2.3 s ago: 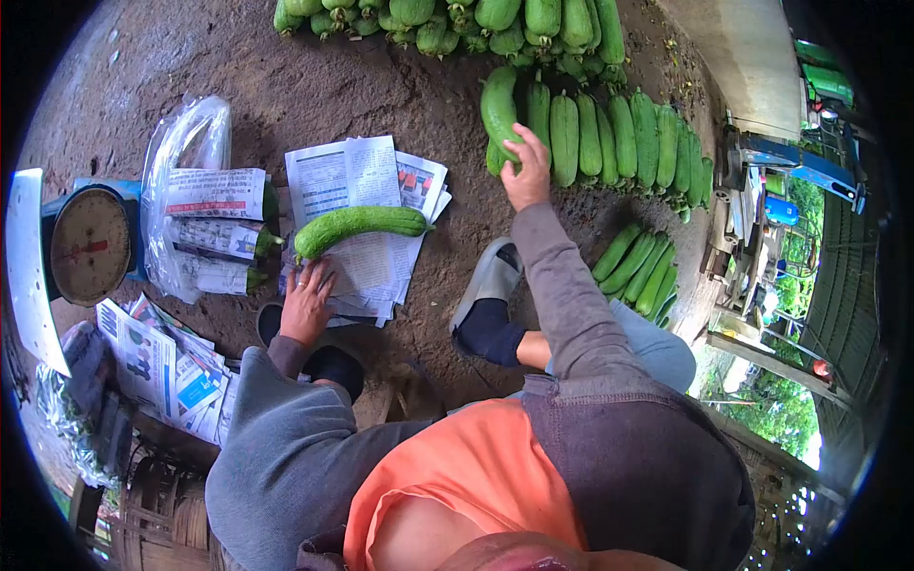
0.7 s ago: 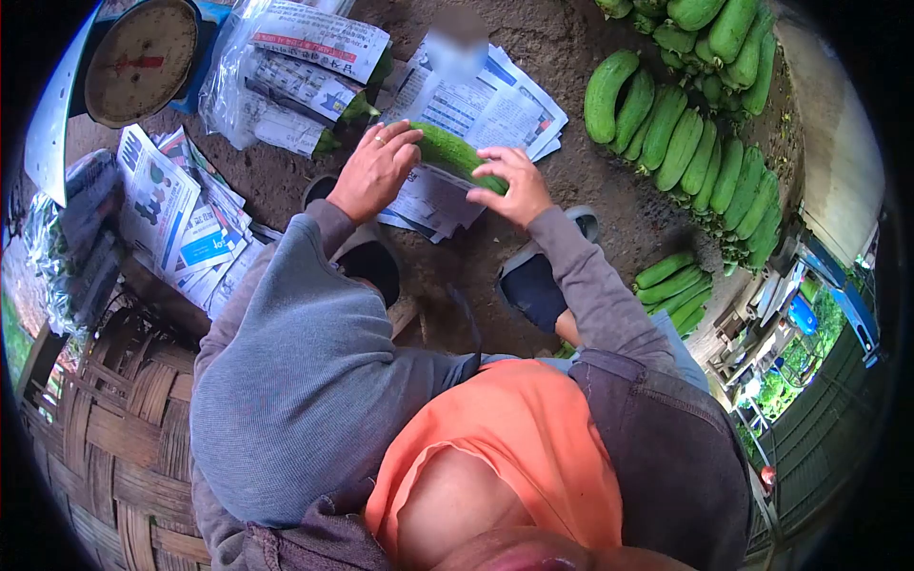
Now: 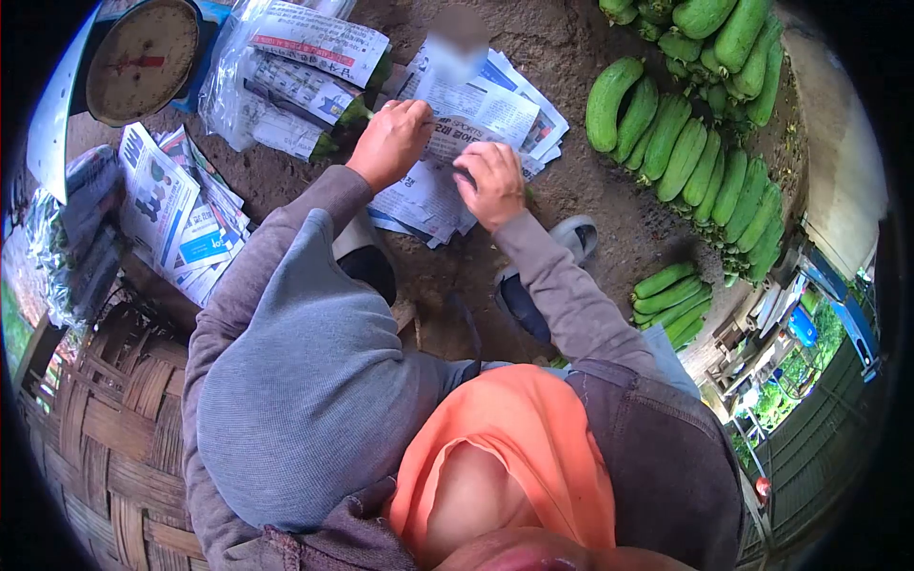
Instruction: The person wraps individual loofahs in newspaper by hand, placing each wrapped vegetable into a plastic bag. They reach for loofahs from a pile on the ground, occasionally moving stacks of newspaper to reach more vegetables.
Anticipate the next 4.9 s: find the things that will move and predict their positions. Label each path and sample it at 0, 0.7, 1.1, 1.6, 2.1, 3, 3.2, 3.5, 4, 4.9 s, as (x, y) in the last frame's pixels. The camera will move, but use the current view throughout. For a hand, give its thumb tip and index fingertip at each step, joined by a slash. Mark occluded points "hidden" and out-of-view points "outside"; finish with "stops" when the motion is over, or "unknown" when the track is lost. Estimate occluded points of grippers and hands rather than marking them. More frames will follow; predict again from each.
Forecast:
slightly bent green loofah: (446, 144) (422, 132) (392, 140) (337, 106) (285, 96) hidden hidden hidden hidden hidden
newspaper sheet with dense text: (457, 126) (428, 143) (384, 151) (323, 115) (265, 105) hidden hidden hidden hidden hidden
clear plastic bag: (246, 69) (246, 69) (246, 69) (246, 69) (259, 44) (278, 37) stops
left hand: (428, 130)/(425, 120) (425, 166)/(433, 158) (387, 141)/(390, 119) (243, 128)/(197, 105) (210, 125)/(192, 103) (286, 167)/(281, 147) (376, 214)/(390, 201) stops
right hand: (463, 176)/(463, 160) (431, 173)/(442, 143) (397, 161)/(433, 110) (331, 151)/(344, 106) (261, 129)/(274, 84) outside outside unknown

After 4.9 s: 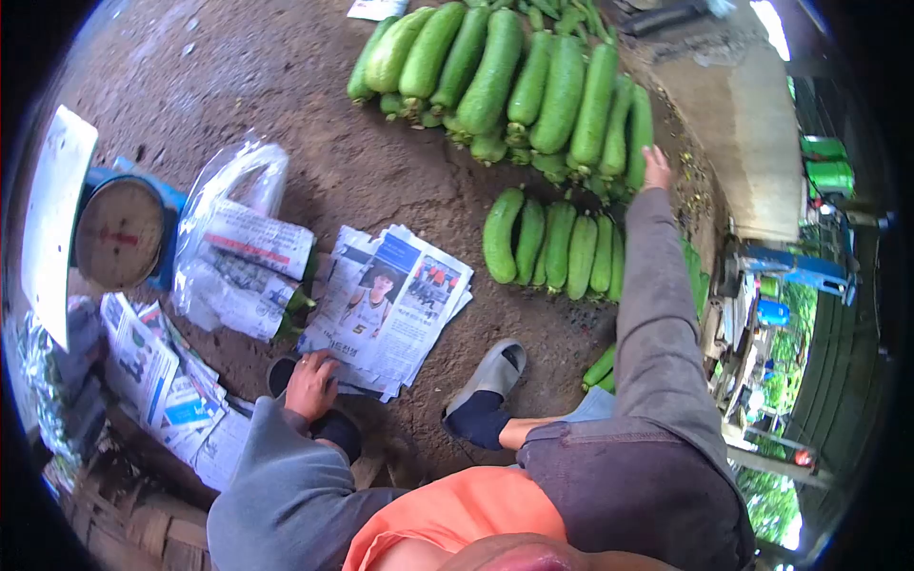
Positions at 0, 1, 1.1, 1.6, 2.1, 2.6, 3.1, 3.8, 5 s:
long slender green loofah: (638, 138) (490, 36) (555, 71) (394, 303) (393, 314) (393, 314) (381, 328) (396, 325) (291, 202)
newspaper sheet with athlete photo: (386, 310) (386, 310) (386, 310) (386, 310) (386, 323) (387, 328) (385, 322) (388, 322) (290, 202)
left hand: (333, 385)/(336, 367) (337, 375)/(354, 353) (338, 372)/(355, 350) (344, 363)/(346, 336) (349, 356)/(344, 352) (354, 374)/(354, 362) (351, 371)/(352, 364) (358, 351)/(353, 351) (203, 206)/(210, 174)
right hand: (643, 144)/(651, 141) (531, 26)/(553, 9) (624, 61)/(621, 47) (377, 307)/(377, 266) (397, 378)/(390, 363) (400, 378)/(406, 366) (414, 353)/(407, 319) (390, 340)/(391, 316) (287, 216)/(291, 191)

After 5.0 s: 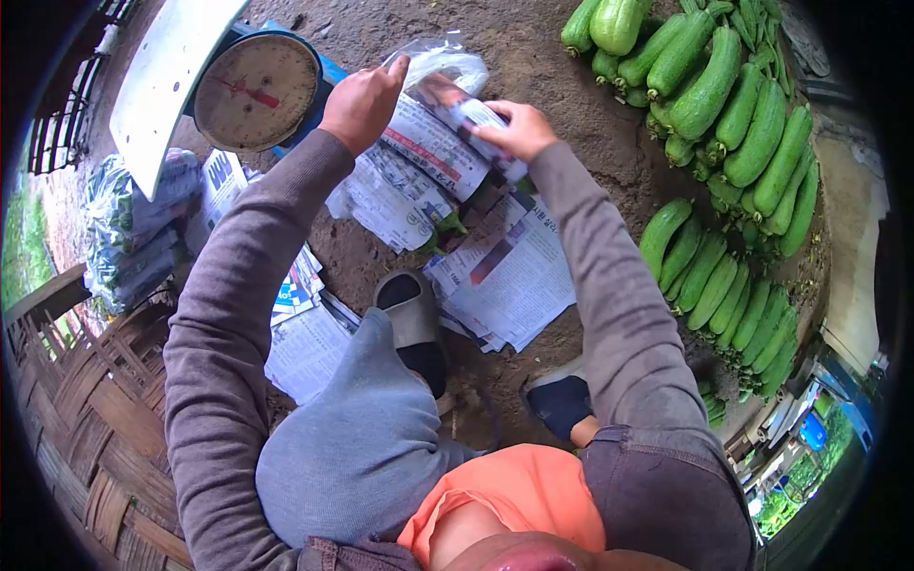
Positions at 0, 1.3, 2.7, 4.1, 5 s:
plump pale green loofah: (620, 19) (592, 195) (512, 269) (517, 291) (518, 296)
newspaper sheet with blue stripe: (517, 278) (517, 278) (517, 278) (533, 262) (535, 273)
clear plastic bag: (400, 107) (386, 147) stops
left hand: (381, 89)/(400, 58) (510, 266)/(542, 227) (476, 247)/(486, 213) (464, 306)/(475, 299) (467, 327)/(474, 322)
right hand: (473, 133)/(481, 109) (683, 237)/(629, 206) (525, 308)/(541, 258) (536, 294)/(543, 278) (529, 333)/(550, 287)

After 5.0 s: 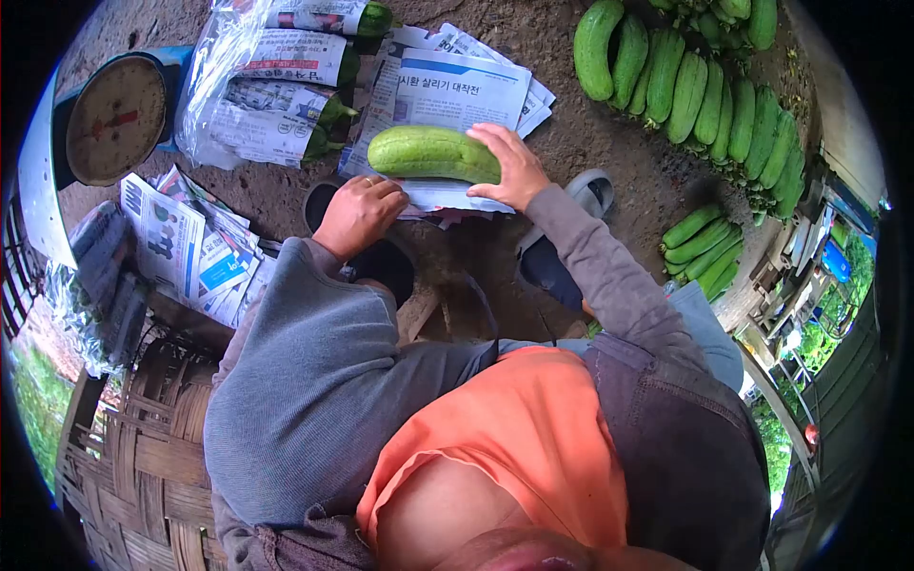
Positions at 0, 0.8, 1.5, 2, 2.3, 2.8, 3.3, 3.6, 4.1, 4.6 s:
plump pale green loofah: (434, 153) (447, 138) (415, 132) (411, 132) (413, 132) (411, 130) (413, 107) (380, 119) (356, 37) (255, 30)
newspaper sheet with blue stripe: (450, 121) (452, 118) (436, 114) (432, 115) (435, 113) (424, 119) (421, 113) (394, 134) (369, 38) (262, 37)
clear plastic bag: (221, 74) (221, 74) (221, 74) (221, 74) (221, 74) (221, 74) (221, 74) (221, 74) (212, 52) (198, 57)
left hand: (396, 210)/(400, 202) (403, 146)/(404, 135) (388, 152)/(380, 126) (388, 149)/(381, 117) (395, 153)/(384, 114) (390, 135)/(386, 121) (407, 136)/(417, 128) (394, 138)/(407, 101) (236, 68)/outside (206, 43)/outside
right hand: (472, 190)/(471, 130) (449, 207)/(449, 195) (436, 166)/(436, 125) (439, 140)/(439, 120) (443, 147)/(441, 139) (426, 174)/(416, 156) (439, 143)/(434, 85) (416, 168)/(407, 83) (414, 83)/(376, 0) (253, 50)/outside

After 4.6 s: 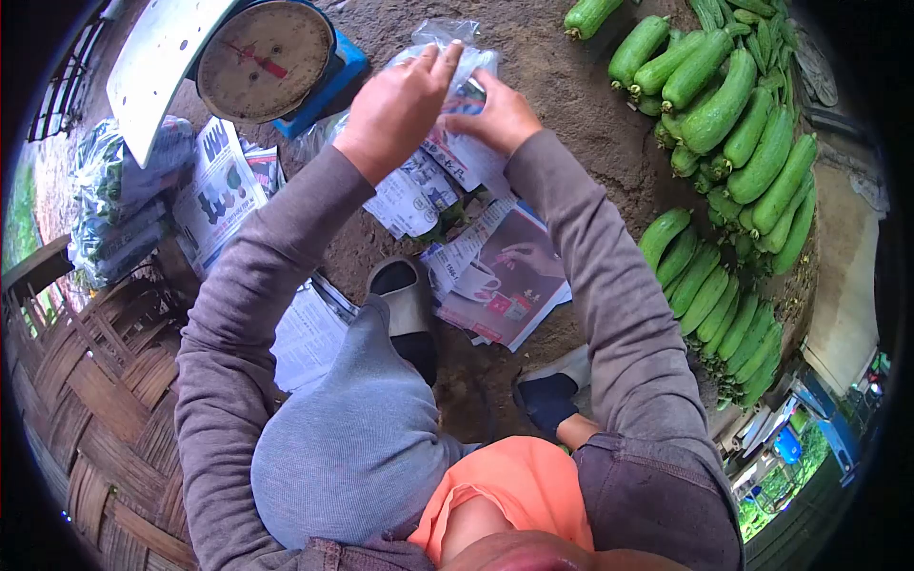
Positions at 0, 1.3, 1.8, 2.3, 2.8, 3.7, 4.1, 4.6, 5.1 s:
plump pale green loofah: (461, 111) (484, 135) stops
newspaper sheet with blue stripe: (468, 126) (491, 142) stops
short green loofah: (593, 13) (593, 13) (593, 13) (593, 13) (593, 13) (589, 14) (678, 85) (552, 258) (510, 288)
newspaper sheet with mauve advert: (506, 281) (506, 281) (506, 281) (506, 281) (506, 281) (506, 281) (506, 281) (506, 281) (521, 269)
clear plastic bag: (414, 97) (398, 92) (404, 86) (406, 128) (402, 129) (406, 146) stops
left hand: (424, 88)/(452, 44) (399, 154)/(382, 89) (343, 124)/(348, 70) (348, 226)/(326, 175) (358, 207)/(340, 190) (380, 277)/(364, 250) (448, 316)/(461, 309) (459, 309)/(490, 296) (457, 314)/(458, 308)
right hand: (443, 122)/(471, 76) (471, 31)/(463, 26) (472, 57)/(474, 40) (477, 108)/(494, 81) (495, 110)/(505, 82) (560, 27)/outside (693, 80)/(683, 62) (528, 252)/(557, 256) (521, 318)/(536, 280)

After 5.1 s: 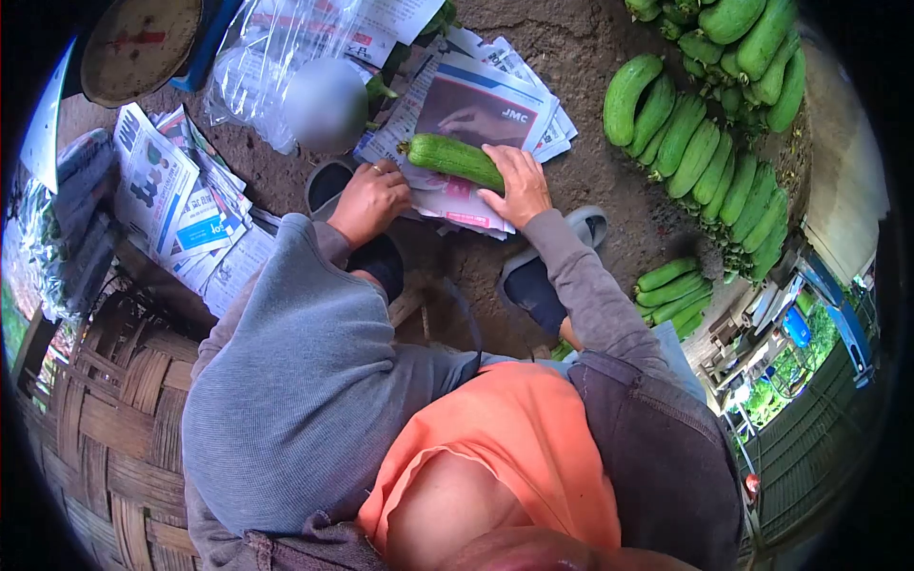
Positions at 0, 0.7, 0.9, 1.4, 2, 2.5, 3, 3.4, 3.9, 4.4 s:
large club-shaped loofah: (735, 14) (735, 14) (735, 14) (735, 14) (735, 14) (735, 14) (735, 14) (735, 14) outside (789, 22)
short green loofah: (458, 160) (472, 159) (470, 138) (461, 136) outside outside outside outside stops
newspaper sheet with mauve advert: (471, 140) (474, 138) (470, 131) (464, 139) outside outside outside outside stops
clear plastic bag: (283, 60) (283, 60) (283, 60) (283, 60) (283, 60) (298, 33) (303, 19) stops
left hand: (406, 204)/(405, 197) (441, 136)/(433, 129) (429, 135)/(424, 117) (450, 143)/(453, 126) outside outside outside (370, 210)/(389, 193) (377, 215)/(383, 199) (379, 215)/(384, 202)
right hand: (482, 193)/(488, 146) (470, 204)/(464, 188) (469, 173)/(470, 143) (481, 162)/(517, 115) (535, 38)/outside outside outside outside unknown

